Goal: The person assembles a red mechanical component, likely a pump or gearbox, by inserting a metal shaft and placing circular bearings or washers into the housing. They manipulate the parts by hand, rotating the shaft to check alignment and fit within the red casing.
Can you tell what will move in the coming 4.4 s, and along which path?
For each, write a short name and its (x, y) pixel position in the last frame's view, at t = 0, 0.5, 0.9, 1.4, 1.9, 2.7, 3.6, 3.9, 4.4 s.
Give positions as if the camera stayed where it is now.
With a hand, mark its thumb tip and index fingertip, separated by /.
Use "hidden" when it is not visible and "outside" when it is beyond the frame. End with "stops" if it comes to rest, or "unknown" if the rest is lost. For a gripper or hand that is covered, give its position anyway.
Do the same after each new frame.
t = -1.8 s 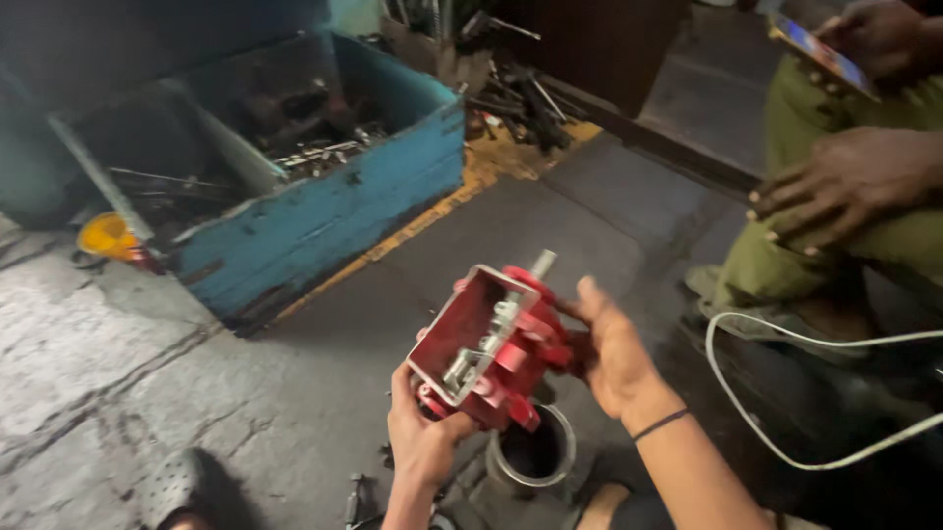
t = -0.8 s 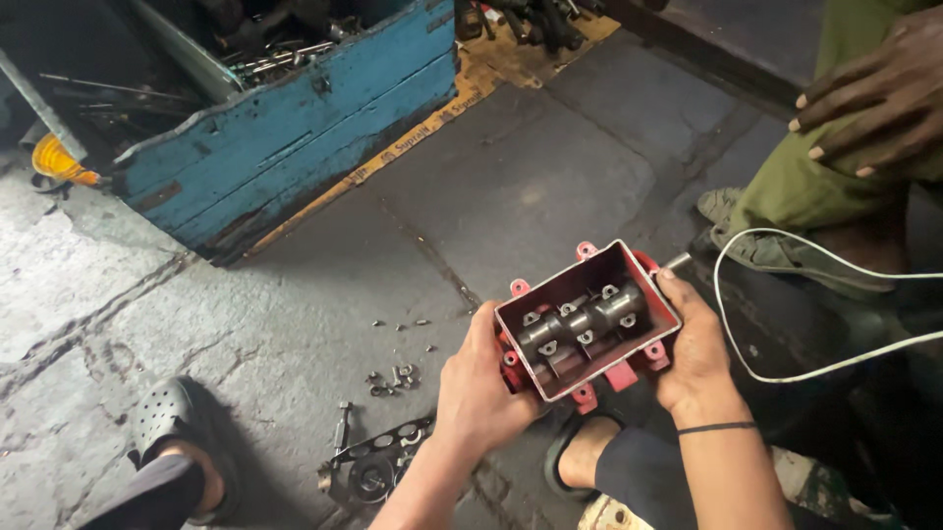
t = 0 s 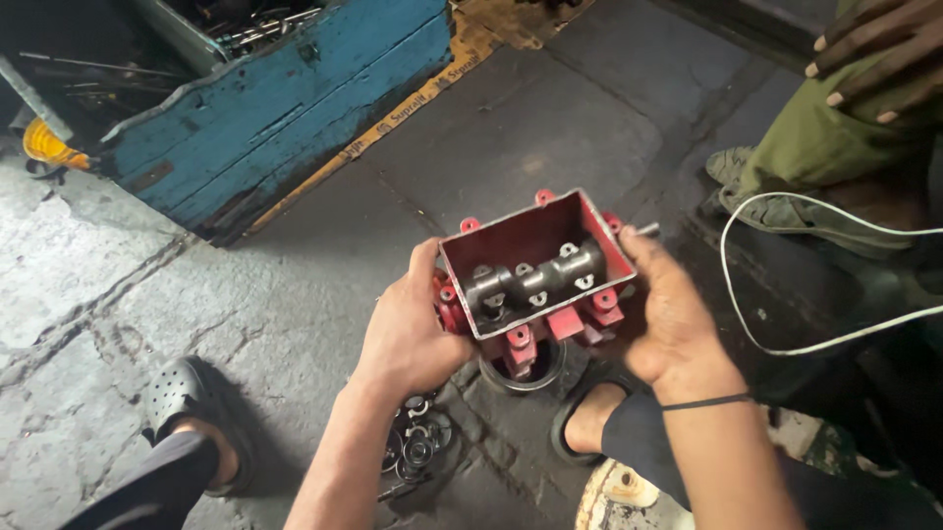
red pump housing with steel crankshaft: (536, 268) (525, 302) (505, 329) (508, 331) (515, 329) (516, 335) (522, 348) (522, 360) (522, 366)
left hand: (476, 342)/(446, 249) (477, 360)/(443, 270) (454, 367)/(432, 295) (452, 391)/(435, 292) (448, 379)/(432, 304) (454, 391)/(430, 329) (413, 400)/(408, 373) (426, 406)/(427, 379) (418, 386)/(415, 386)
right hand: (627, 231)/(596, 227) (593, 270)/(567, 276) (559, 294)/(554, 288) (601, 281)/(608, 291) (562, 289)/(529, 298) (571, 295)/(550, 307) (618, 331)/(602, 285) (607, 326)/(606, 313) (607, 324)/(614, 334)

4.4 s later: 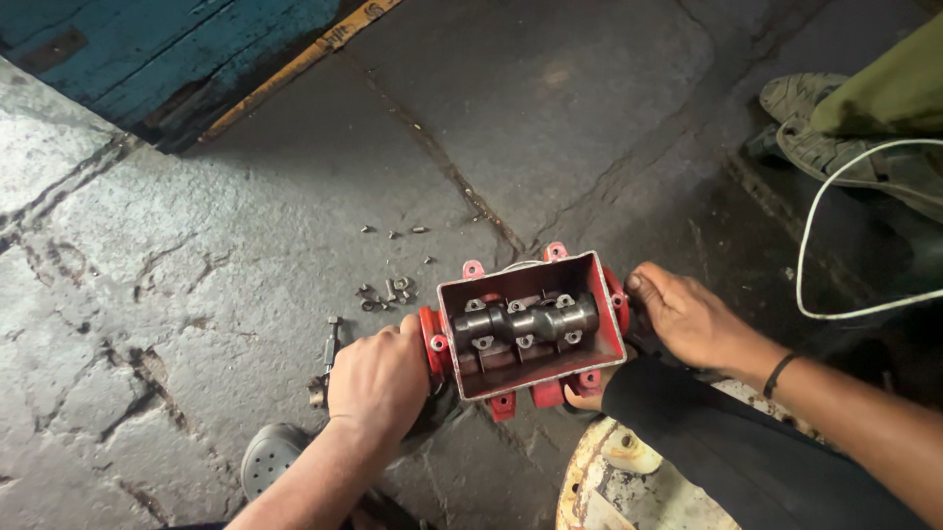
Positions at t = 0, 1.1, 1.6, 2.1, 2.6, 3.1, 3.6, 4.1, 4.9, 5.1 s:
left hand: (408, 345)/(405, 344) (414, 348)/(409, 340) (415, 355)/(414, 356) (421, 351)/(407, 349) (417, 351)/(416, 325) (408, 334)/(405, 336) (411, 343)/(411, 328) (416, 336)/(410, 333) (396, 348)/(400, 337) (398, 342)/(400, 335)
right hand: (634, 281)/(639, 290) (617, 274)/(626, 285) (613, 263)/(644, 297) (617, 274)/(622, 279) (610, 261)/(623, 286) (618, 280)/(624, 302) (606, 267)/(618, 298) (630, 306)/(620, 306) (651, 300)/(635, 293) (649, 300)/(637, 294)

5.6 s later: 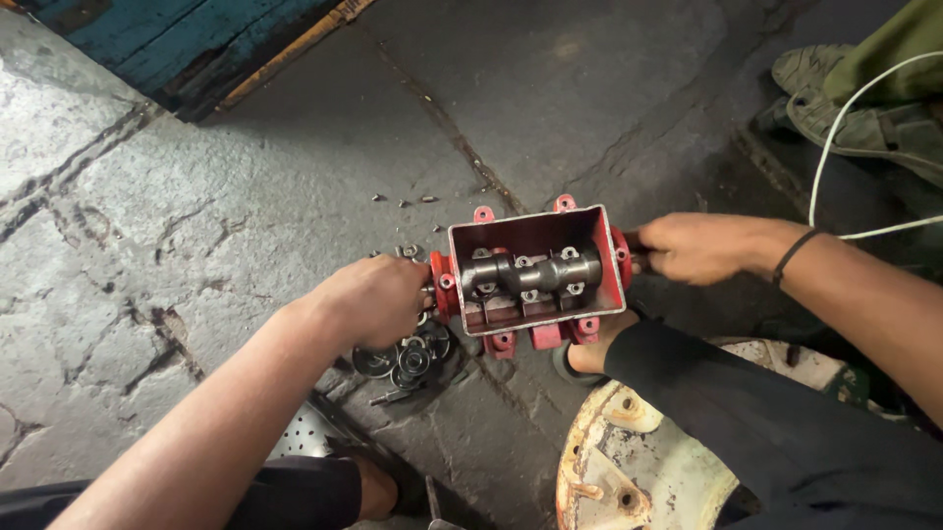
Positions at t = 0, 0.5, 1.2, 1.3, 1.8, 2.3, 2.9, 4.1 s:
left hand: (419, 304)/(408, 298) (405, 305)/(411, 294) (423, 310)/(419, 272) (427, 311)/(421, 281) (432, 303)/(425, 303) (422, 300)/(421, 284) (425, 303)/(424, 273) (434, 313)/(427, 283)
right hand: (652, 263)/(640, 263) (660, 263)/(652, 262) (621, 276)/(611, 239) (613, 271)/(606, 237) (607, 288)/(598, 232) (617, 279)/(601, 236) (611, 276)/(597, 224) (616, 278)/(607, 232)

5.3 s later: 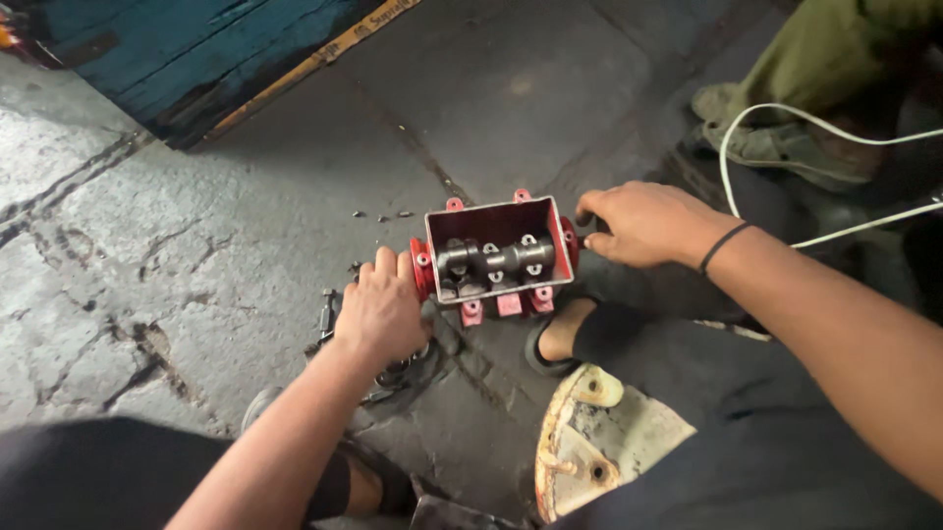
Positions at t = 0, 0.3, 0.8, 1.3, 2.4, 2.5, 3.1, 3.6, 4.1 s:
red pump housing with steel crankshaft: (497, 253) (498, 253) (501, 258) (508, 269) (507, 284) stops
left hand: (421, 327)/(403, 270) (434, 329)/(406, 253) (428, 279)/(390, 244) (399, 286)/(394, 285) (399, 298)/(390, 306) (401, 296)/(393, 299) (396, 282)/(386, 293) (398, 280)/(389, 275) (397, 280)/(391, 284)
right hand: (592, 245)/(586, 217) (583, 246)/(577, 221) (580, 233)/(579, 206) (612, 245)/(600, 241) (602, 255)/(599, 256) (602, 254)/(599, 255) (610, 261)/(597, 259) (611, 272)/(601, 274) (609, 265)/(603, 276)

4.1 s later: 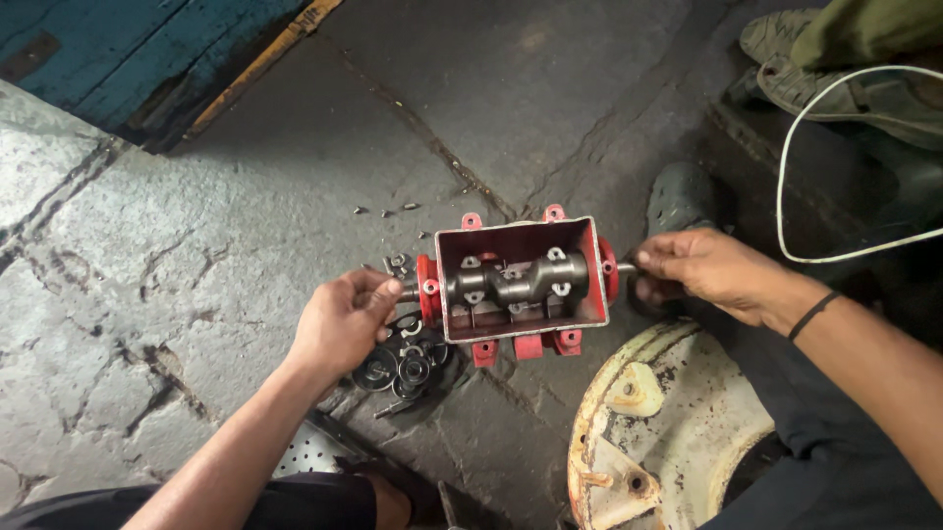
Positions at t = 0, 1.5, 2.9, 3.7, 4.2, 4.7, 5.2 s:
left hand: (398, 292)/(392, 294) (397, 286)/(403, 291) (392, 292)/(402, 288) (392, 277)/(389, 330) (389, 277)/(386, 331) (390, 282)/(388, 334) (394, 280)/(398, 329)
right hand: (640, 261)/(632, 273) (642, 264)/(627, 257) (641, 245)/(629, 262) (636, 237)/(640, 274) (635, 243)/(633, 267) (632, 237)/(630, 266) (633, 231)/(627, 260)

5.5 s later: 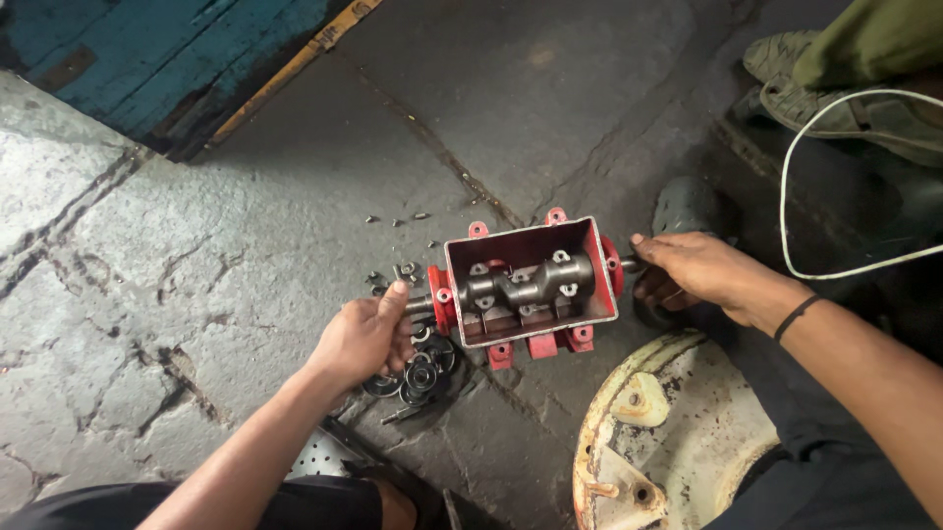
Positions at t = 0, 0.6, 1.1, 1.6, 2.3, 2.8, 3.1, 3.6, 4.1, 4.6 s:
left hand: (401, 289)/(402, 334) (411, 288)/(412, 320) (408, 286)/(404, 332) (404, 287)/(399, 338) (408, 292)/(400, 331) (407, 288)/(399, 336) (411, 296)/(405, 320) (419, 298)/(416, 310) (406, 281)/(409, 318) (400, 276)/(404, 314)
right hand: (637, 240)/(632, 269) (637, 239)/(629, 265) (637, 239)/(633, 269) (637, 241)/(631, 269) (634, 247)/(625, 268) (630, 247)/(622, 271) (629, 246)/(623, 271) (632, 249)/(624, 269) (641, 266)/(630, 273) (640, 260)/(634, 274)

